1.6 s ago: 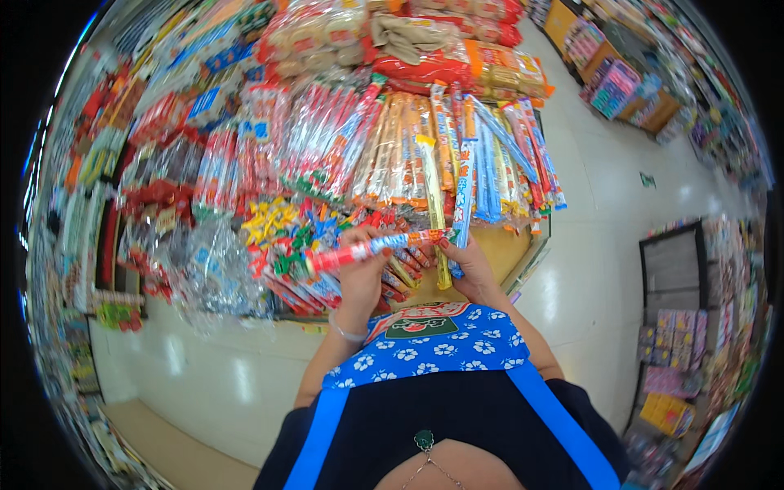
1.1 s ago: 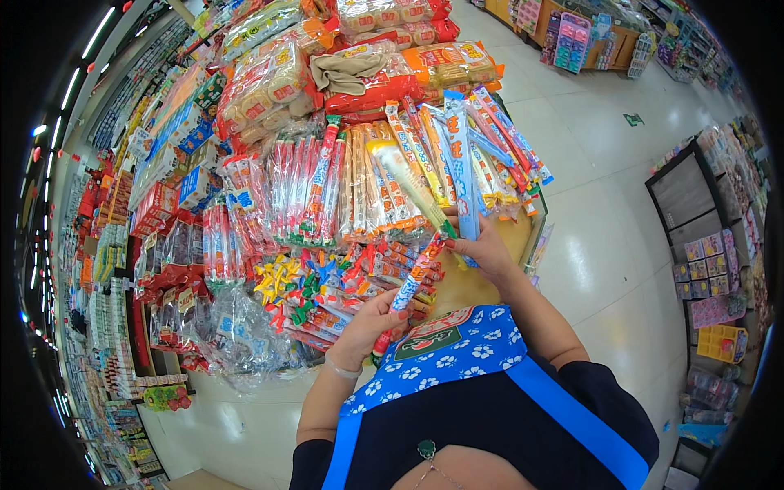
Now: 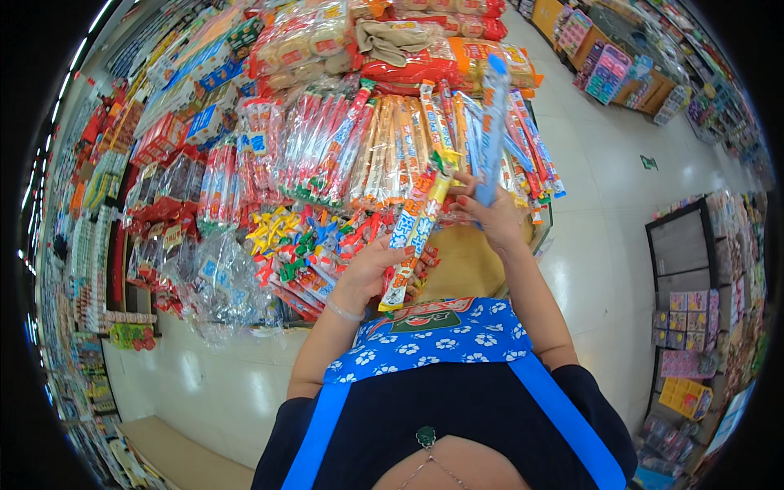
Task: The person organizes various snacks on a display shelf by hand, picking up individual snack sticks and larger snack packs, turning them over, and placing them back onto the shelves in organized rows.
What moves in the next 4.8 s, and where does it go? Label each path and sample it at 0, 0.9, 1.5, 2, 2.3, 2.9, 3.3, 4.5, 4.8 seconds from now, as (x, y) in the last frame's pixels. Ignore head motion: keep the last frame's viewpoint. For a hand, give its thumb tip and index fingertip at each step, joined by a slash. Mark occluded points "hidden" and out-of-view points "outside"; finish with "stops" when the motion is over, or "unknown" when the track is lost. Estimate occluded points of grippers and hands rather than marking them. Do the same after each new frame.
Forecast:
red snack stick with green tip: (409, 216) (355, 228) (362, 241) (357, 243) (365, 231) (338, 250) (406, 246) (407, 272) (402, 273)
yellow snack stick: (420, 233) (366, 213) (374, 237) (371, 241) (383, 230) (348, 235) (423, 238) (417, 262) (417, 269)
blue snack stick: (491, 132) (425, 197) (387, 236) (387, 237) (386, 216) (352, 224) (438, 239) (416, 242) hidden
orange snack stick: (434, 129) (434, 129) (434, 129) (434, 129) (434, 129) (434, 148) (443, 244) (415, 248) (420, 253)
left hand: (407, 248)/(420, 239) (363, 213)/(372, 208) (389, 246)/(388, 225) (388, 247)/(385, 221) (394, 239)/(386, 218) (375, 242)/(350, 220) (430, 271)/(404, 239) (408, 287)/(402, 275) (399, 301)/(398, 297)
right hand: (462, 198)/(469, 193) (447, 225)/(437, 236) (452, 192)/(457, 195) (454, 168)/(460, 154) (415, 256)/(412, 233) (443, 172)/(445, 157) (429, 269)/(417, 249) (424, 262)/(420, 241) (436, 267)/(431, 251)

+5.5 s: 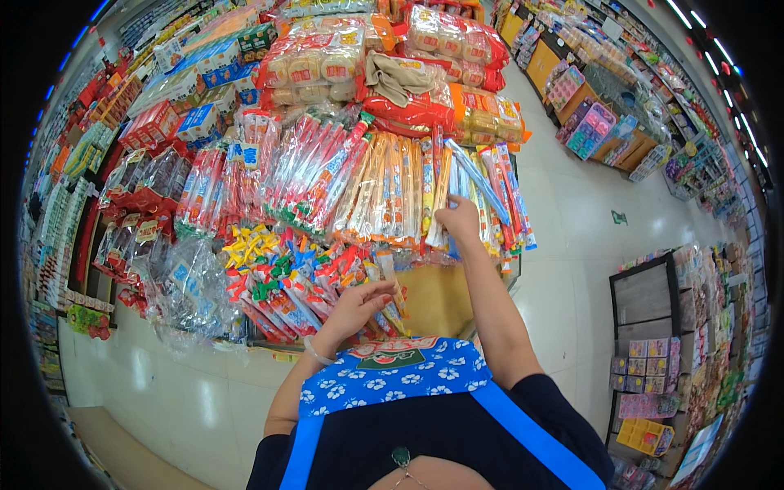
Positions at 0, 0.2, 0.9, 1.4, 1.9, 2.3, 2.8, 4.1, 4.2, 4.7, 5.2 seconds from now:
orange snack stick: (439, 198) (379, 235) (346, 257) (372, 276) (379, 253) (348, 276) (343, 276) (390, 284) (390, 283) (385, 288) (385, 288)
yellow snack stick: (428, 190) (428, 190) (414, 206) (387, 264) (391, 243) (357, 272) (360, 271) (400, 273) (399, 272) (392, 275) hidden
red snack stick: (437, 169) (437, 169) (437, 169) (437, 169) (437, 169) (438, 176) (400, 199) (408, 275) (407, 275) (400, 271) (403, 282)
left hand: (385, 297)/(390, 279) (381, 251)/(379, 233) (357, 257)/(366, 239) (367, 287)/(380, 282) (364, 256)/(351, 231) (359, 272)/(360, 256) (362, 269)/(366, 253) (363, 300)/(366, 294) (353, 312)/(356, 306) (370, 321)/(371, 314) (357, 315)/(362, 308)
right hand: (438, 212)/(446, 204) (412, 236)/(413, 221) (428, 244)/(422, 233) (427, 299)/(417, 280) (395, 299)/(391, 276) (430, 195)/(436, 200) (426, 219)/(423, 205) (404, 288)/(409, 270) (402, 289)/(407, 269) (396, 286)/(401, 262) (450, 248)/(448, 241)

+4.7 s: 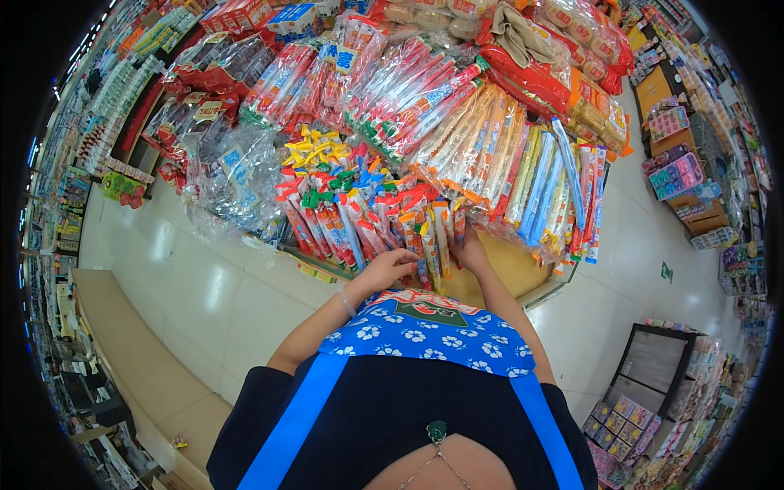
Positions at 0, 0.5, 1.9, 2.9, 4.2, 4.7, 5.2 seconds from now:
bunch of blue snack sticks: (546, 184) (546, 184) (515, 221) (424, 225) (461, 242) (445, 253) (430, 233)
left hand: (413, 266)/(417, 259) (404, 255)/(410, 250) (458, 235)/(467, 215) (425, 206)/(430, 181) (451, 256)/(452, 239) (420, 252)/(415, 241) (408, 235)/(406, 223)
right hand: (449, 240)/(463, 218) (522, 226)/(523, 218) (507, 259)/(499, 232) (480, 242)/(481, 231) (450, 265)/(460, 242) (454, 281)/(480, 250) (426, 260)/(450, 234)

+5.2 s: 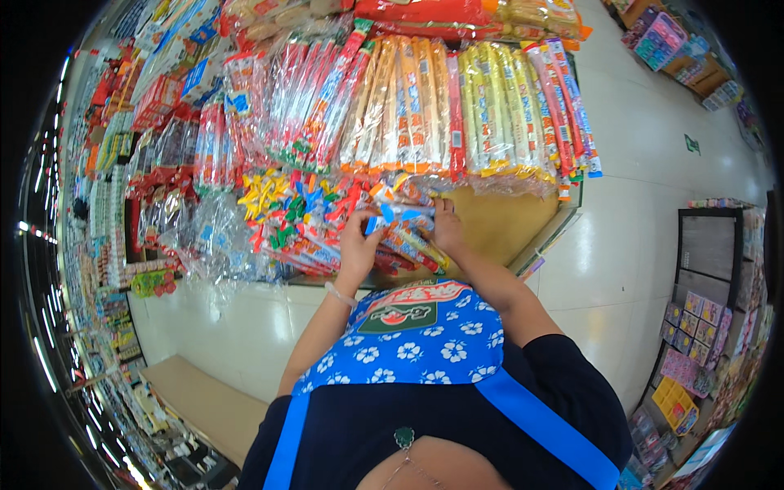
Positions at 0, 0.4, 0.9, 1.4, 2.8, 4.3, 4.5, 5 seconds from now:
bunch of blue snack sticks: (403, 218) (415, 226) (429, 223) (425, 215) (393, 222) stops
clear bag of pink snack sticks: (249, 108) (249, 108) (249, 108) (249, 108) (249, 108) (209, 112) (253, 140) (527, 208)
left hand: (382, 231)/(374, 221) (370, 249)/(363, 239) (408, 232)/(420, 221) (393, 238)/(407, 225) (325, 210)/(324, 204) (146, 149)/(148, 133) (175, 170)/(178, 148) (485, 244)/(481, 213)
right hand: (425, 237)/(437, 201) (434, 249)/(449, 203) (441, 269)/(454, 255) (437, 253)/(445, 236) (481, 256)/(483, 244) (418, 226)/(420, 178) (367, 215)/(386, 134) (520, 240)/(543, 206)

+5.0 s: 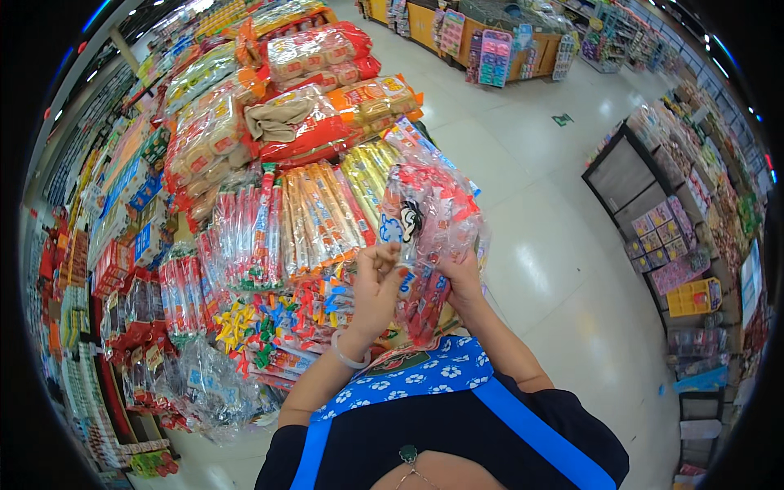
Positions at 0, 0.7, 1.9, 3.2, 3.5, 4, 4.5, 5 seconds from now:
clear bag of pink snack sticks: (429, 239) (422, 267) (414, 274) (425, 271) (417, 271) (422, 276) (342, 283) (350, 345)
left hand: (406, 268)/(394, 252) (405, 290)/(402, 288) (381, 270)/(379, 272) (408, 277)/(378, 255) (413, 278)/(386, 257) (426, 278)/(413, 261) (299, 259)/(263, 264) (334, 366)/(309, 358)
right hand: (434, 259)/(439, 231) (435, 268)/(434, 247) (441, 233)/(437, 231) (440, 261)/(438, 233) (429, 284)/(423, 252) (416, 283)/(409, 261) (314, 291)/(301, 274) (321, 319)/(312, 323)

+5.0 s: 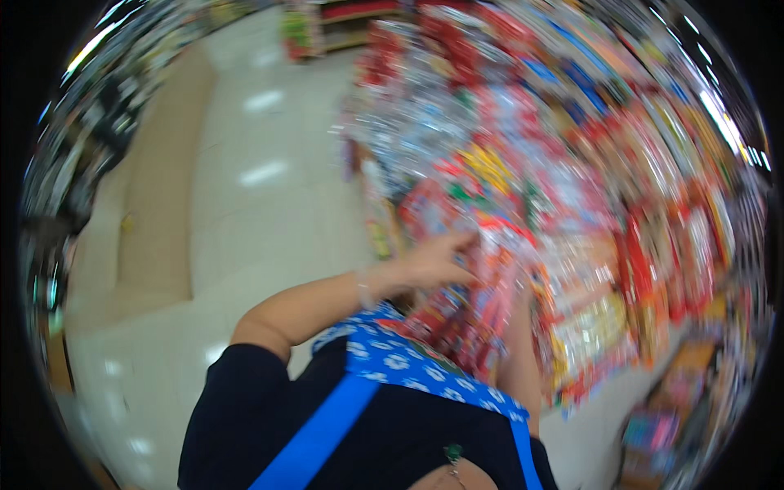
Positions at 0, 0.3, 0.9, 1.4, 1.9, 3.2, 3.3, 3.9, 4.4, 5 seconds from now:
clear bag of pink snack sticks: (480, 294) (495, 312) (504, 317) (515, 310) (514, 316) (399, 224) (401, 225) (449, 255) (507, 282) (504, 290)
handful of pink snack sticks: hidden hidden hidden hidden (541, 316) (521, 312) (518, 312) (514, 320) hidden hidden
left hand: (474, 280)/(481, 252) (491, 293)/(502, 261) unknown
right hand: (513, 271)/(501, 257) (540, 293)/(523, 275) (554, 317)/(567, 319) (522, 309)/(554, 312) (524, 301)/(550, 301) (514, 316)/(533, 312) (514, 324)/(535, 323) (517, 346)/(527, 344) (515, 280)/(552, 277) (507, 249)/(536, 253)

